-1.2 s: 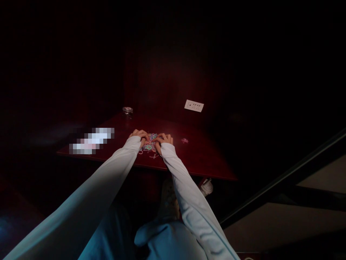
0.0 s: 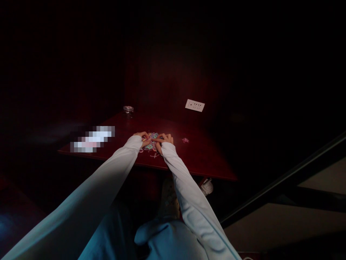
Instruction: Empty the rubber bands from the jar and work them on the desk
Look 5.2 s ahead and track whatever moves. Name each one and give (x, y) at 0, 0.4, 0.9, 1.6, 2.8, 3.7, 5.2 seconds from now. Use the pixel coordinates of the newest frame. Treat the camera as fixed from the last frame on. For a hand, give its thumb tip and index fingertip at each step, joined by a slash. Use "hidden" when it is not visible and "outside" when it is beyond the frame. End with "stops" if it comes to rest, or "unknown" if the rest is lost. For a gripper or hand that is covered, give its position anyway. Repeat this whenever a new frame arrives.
right hand: (157, 142)/(151, 139) (156, 142)/(152, 139) (153, 142)/(152, 140) (157, 137)/(156, 139) (188, 140)/(188, 142) (155, 139)/(154, 137) (151, 142)/(151, 139)

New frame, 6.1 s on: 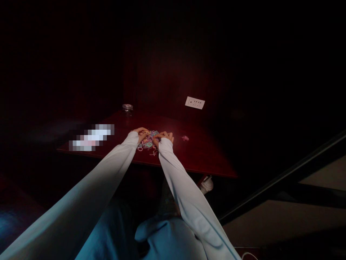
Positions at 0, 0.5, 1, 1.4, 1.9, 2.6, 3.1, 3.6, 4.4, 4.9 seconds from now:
right hand: (152, 137)/(153, 138) (154, 135)/(154, 137) (152, 136)/(152, 137) (157, 136)/(156, 136) (154, 138)/(152, 137) (155, 140)/(153, 139) (156, 137)/(155, 138) (158, 132)/(158, 134) (162, 130)/(160, 131) (157, 133)/(157, 136)

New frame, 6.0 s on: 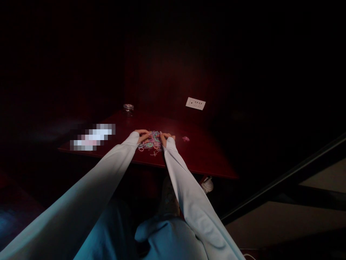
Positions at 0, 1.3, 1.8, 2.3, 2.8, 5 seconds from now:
left hand: (153, 134)/(150, 136) (152, 133)/(150, 135) (151, 134)/(149, 136) (152, 133)/(149, 135) (152, 133)/(150, 135) (144, 129)/(136, 135)
right hand: (160, 132)/(156, 137) (164, 131)/(163, 134) (190, 135)/(189, 138) (192, 132)/(190, 131) (149, 140)/(151, 137) (157, 131)/(154, 134)

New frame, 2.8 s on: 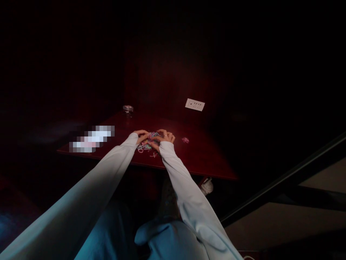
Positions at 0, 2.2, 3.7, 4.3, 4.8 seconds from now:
left hand: (152, 134)/(149, 136) (143, 130)/(136, 137) (140, 127)/(145, 130) (135, 131)/(138, 128) (139, 134)/(143, 134)
right hand: (149, 142)/(151, 139) (156, 132)/(153, 135) (164, 134)/(162, 132) (155, 140)/(151, 135) (152, 137)/(150, 141)

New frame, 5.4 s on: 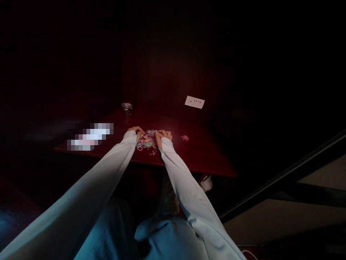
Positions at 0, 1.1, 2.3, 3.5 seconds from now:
left hand: (140, 133)/(143, 134) (140, 134)/(141, 134) (149, 131)/(147, 133) (141, 126)/(144, 126)
right hand: (155, 132)/(150, 137) (160, 130)/(156, 133) (151, 135)/(151, 135) (161, 131)/(160, 132)

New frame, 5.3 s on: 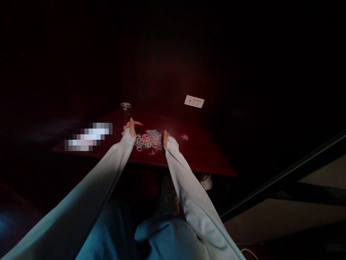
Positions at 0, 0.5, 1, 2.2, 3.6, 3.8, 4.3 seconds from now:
right hand: (165, 130)/(162, 134) (153, 140)/(149, 136) (156, 139)/(150, 138) (160, 136)/(154, 135) (161, 136)/(155, 135) (161, 136)/(155, 135) (153, 139)/(152, 138)

